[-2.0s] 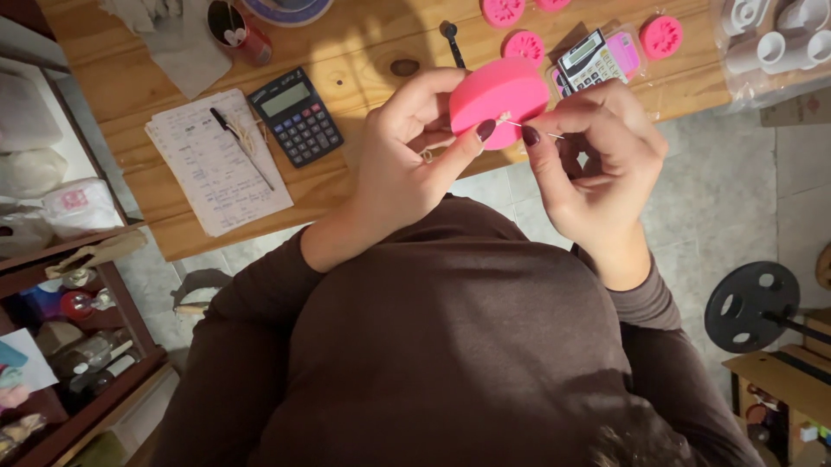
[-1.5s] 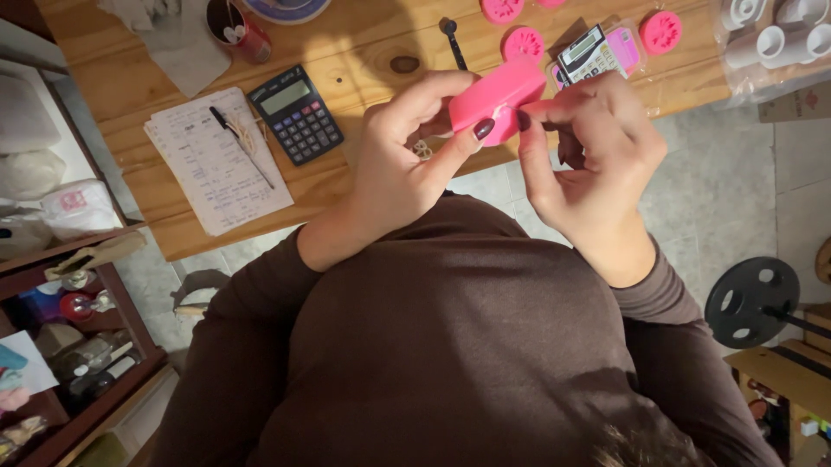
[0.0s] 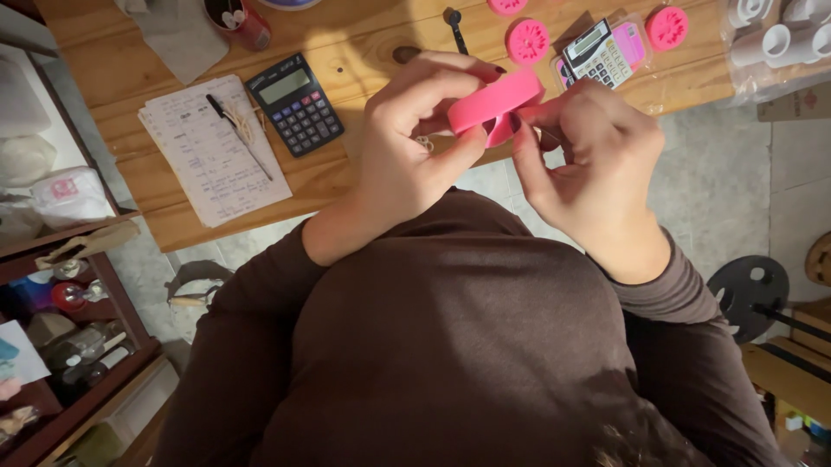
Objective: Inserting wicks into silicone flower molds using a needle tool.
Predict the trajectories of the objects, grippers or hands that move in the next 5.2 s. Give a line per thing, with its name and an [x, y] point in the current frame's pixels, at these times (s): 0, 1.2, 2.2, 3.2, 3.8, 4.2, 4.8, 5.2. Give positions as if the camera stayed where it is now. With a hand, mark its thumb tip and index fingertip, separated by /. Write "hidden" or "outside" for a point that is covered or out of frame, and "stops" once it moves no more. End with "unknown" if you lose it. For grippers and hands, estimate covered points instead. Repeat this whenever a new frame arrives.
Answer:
pink silicone flower mold: [496, 106] [481, 99] [476, 166] [373, 111] [342, 123] [344, 130] [404, 110] [470, 147]
thin metal needle tool: hidden [503, 151] [501, 238] hidden hidden hidden hidden hidden
bundle of cream wick string: [423, 143] [423, 143] [423, 143] [423, 143] [423, 143] [395, 128] [380, 149] [373, 139]
left hand: [480, 125]/[485, 96] [480, 140]/[480, 78] [471, 195]/[484, 112] [356, 121]/[368, 73] [315, 115]/[334, 83] [318, 120]/[340, 93] [418, 145]/[415, 72] [490, 210]/[494, 114]
right hand: [524, 124]/[537, 126] [528, 167]/[543, 171] [509, 209]/[524, 225] [493, 162]/[478, 155] [455, 166]/[452, 163] [420, 207]/[410, 202] [527, 154]/[535, 151] [535, 198]/[551, 193]

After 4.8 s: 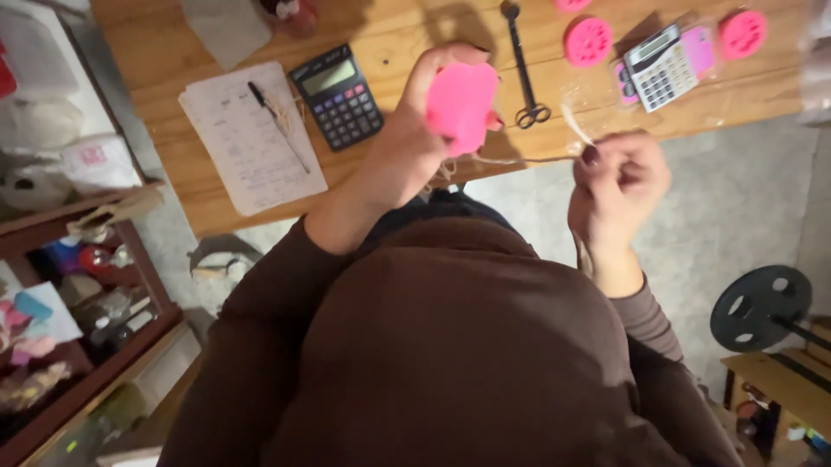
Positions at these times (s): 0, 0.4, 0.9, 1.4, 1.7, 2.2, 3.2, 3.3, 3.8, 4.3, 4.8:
pink silicone flower mold: [462, 106] [547, 167] [563, 179] [582, 192] [580, 200] [572, 209] [570, 205] [570, 204] [565, 190] [571, 207] [570, 206]
thin metal needle tool: hidden hidden hidden hidden [672, 263] [607, 242] hidden hidden hidden [594, 221] [595, 216]
bundle of cream wick string: [451, 163] [436, 131] stops
left hand: [473, 146]/[480, 65] [554, 233]/[585, 137] [569, 224]/[604, 164] [577, 239]/[622, 180] [575, 244]/[624, 193] [568, 243]/[626, 199] [573, 231]/[627, 191] [574, 226]/[631, 188] [559, 221]/[623, 169] [569, 246]/[616, 189] [563, 244]/[617, 191]
right hand: [583, 160]/[593, 157] [595, 216]/[612, 212] [658, 212]/[668, 196] [715, 276]/[675, 221] [727, 239]/[733, 232] [649, 229]/[641, 237] [643, 208]/[646, 206] [639, 208]/[641, 202] [652, 210]/[659, 204] [631, 216]/[635, 210] [634, 218]/[637, 206]

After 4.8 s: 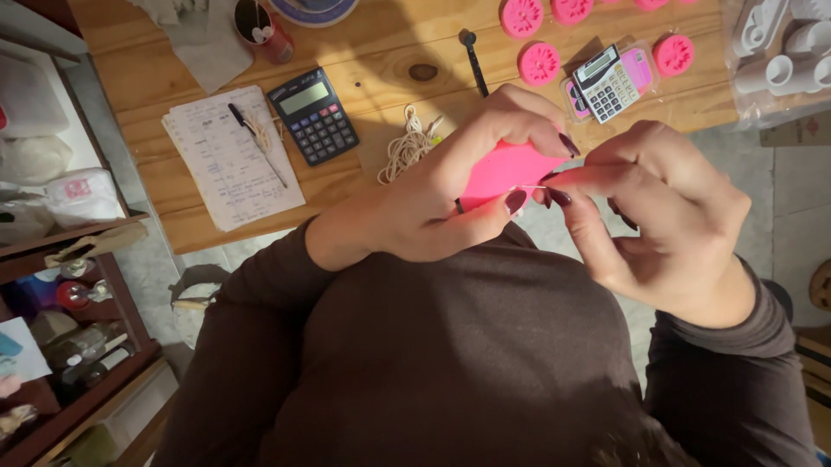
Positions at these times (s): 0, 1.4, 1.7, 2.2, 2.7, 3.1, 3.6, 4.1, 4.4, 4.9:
pink silicone flower mold: [509, 173] [528, 241] [536, 252] [532, 261] [492, 168] [368, 46] [366, 39] [364, 33] [395, 50] [405, 62]
thin metal needle tool: [536, 187] hidden [642, 270] [624, 295] [585, 86] [431, 55] [436, 39] [440, 23] hidden hidden
black wick trimmer scissors: [478, 73] [478, 73] [478, 73] [478, 73] [478, 73] [478, 73] outside [494, 16] [498, 23] [493, 70]
left hand: [508, 209]/[545, 154] [506, 286]/[522, 300] [519, 301]/[541, 293] [515, 305]/[540, 296] [480, 179]/[481, 177] [376, 57]/[356, 34] [370, 26]/[365, 15] [392, 40]/[373, 18] [429, 80]/[399, 15] [418, 101]/[418, 20]
right hand: [570, 187]/[568, 172] [638, 217]/[647, 210] [561, 245]/[550, 233] [546, 248]/[537, 241] [540, 119]/[538, 104] [442, 82]/[440, 65] [497, 119]/[509, 97] [505, 132]/[515, 123] [512, 128]/[513, 125] [507, 128]/[514, 118]

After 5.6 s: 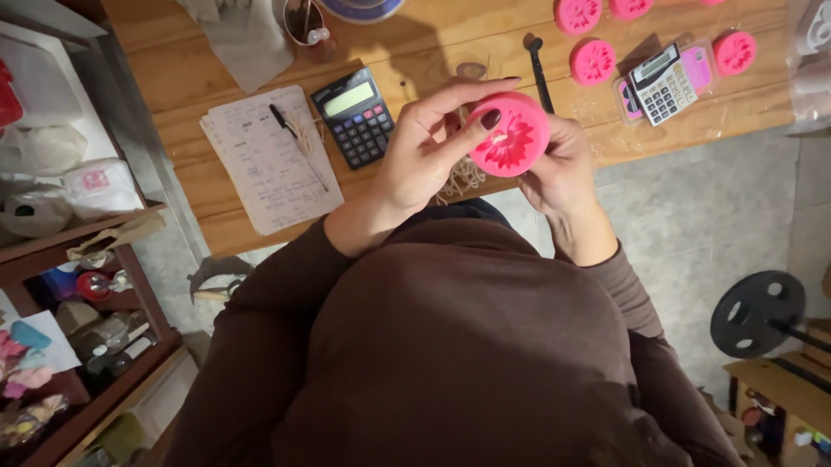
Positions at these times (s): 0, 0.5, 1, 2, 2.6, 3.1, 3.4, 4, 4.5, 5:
pink silicone flower mold: [508, 134] [508, 144] [515, 150] [545, 135] [562, 135] [561, 117] [557, 140] [540, 117] [416, 112] [421, 113]
black wick trimmer scissors: [541, 86] [541, 86] [541, 86] [541, 86] [541, 86] [541, 86] [540, 90] [539, 96] [538, 100] [509, 179]
left hand: [491, 126]/[506, 89] [537, 188]/[533, 97] [543, 192]/[536, 107] [541, 158]/[537, 132] [542, 148]/[559, 135] [579, 186]/[597, 79] [578, 190]/[609, 107] [560, 163]/[571, 61] [427, 103]/[433, 95] [430, 92]/[430, 91]
right hand: [507, 144]/[502, 124] [512, 156]/[507, 122] [527, 157]/[519, 121] [558, 176]/[560, 138] [565, 185]/[580, 143] [604, 150]/[587, 115] [558, 144]/[565, 126] [556, 125]/[555, 115] [554, 153]/[557, 132] [565, 218]/[527, 208]

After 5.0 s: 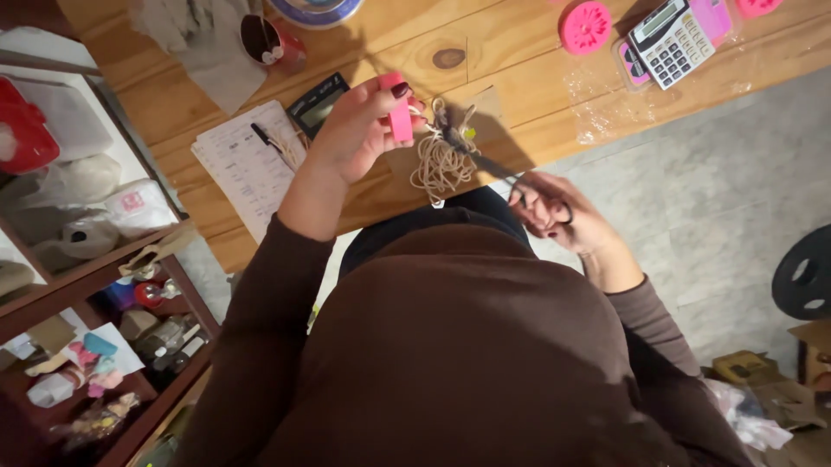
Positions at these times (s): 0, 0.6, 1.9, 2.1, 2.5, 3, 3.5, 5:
pink silicone flower mold: [397, 109] [406, 121] [441, 104] [520, 110] [591, 97] [600, 73] stops
black wick trimmer scissors: [496, 169] [477, 170] [512, 91] stops
left hand: [398, 91]/[404, 85] [405, 105]/[412, 95] [450, 108]/[447, 74] [532, 135]/[527, 79] [557, 99]/[554, 43] [381, 110]/[373, 97] [386, 155]/[389, 148] [450, 180]/[458, 164]
right hand: [552, 209]/[518, 197] [532, 203]/[509, 205] [536, 141]/[539, 123] [567, 120]/[559, 116] [611, 105]/[606, 99] [556, 104]/[553, 100] [471, 145]/[475, 140] [467, 201]/[463, 193]

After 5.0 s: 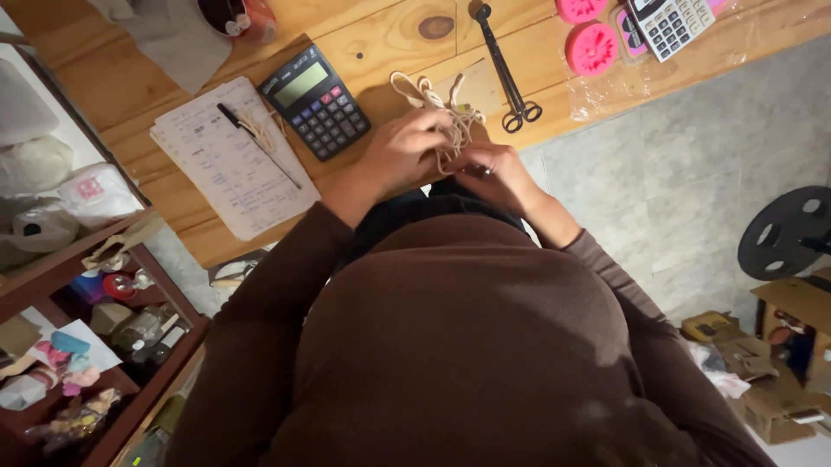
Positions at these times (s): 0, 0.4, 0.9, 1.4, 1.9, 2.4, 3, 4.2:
pink silicone flower mold: outside outside outside outside outside outside outside [661, 53]
bundle of cream wick string: [445, 127] [433, 124] [434, 118] [478, 77] [546, 96] [489, 82] [518, 72] [535, 169]
left hand: [438, 155]/[446, 138] [379, 100]/[380, 95] [315, 95]/[325, 85] [474, 129]/[474, 131] [593, 93]/[619, 68] outside outside [636, 85]/outside
right hand: [457, 176]/[452, 168] [529, 118]/[528, 112] [553, 97]/[554, 95] [474, 122]/[460, 96] [577, 101]/[568, 94] [596, 60]/[589, 54] outside [666, 73]/[644, 61]

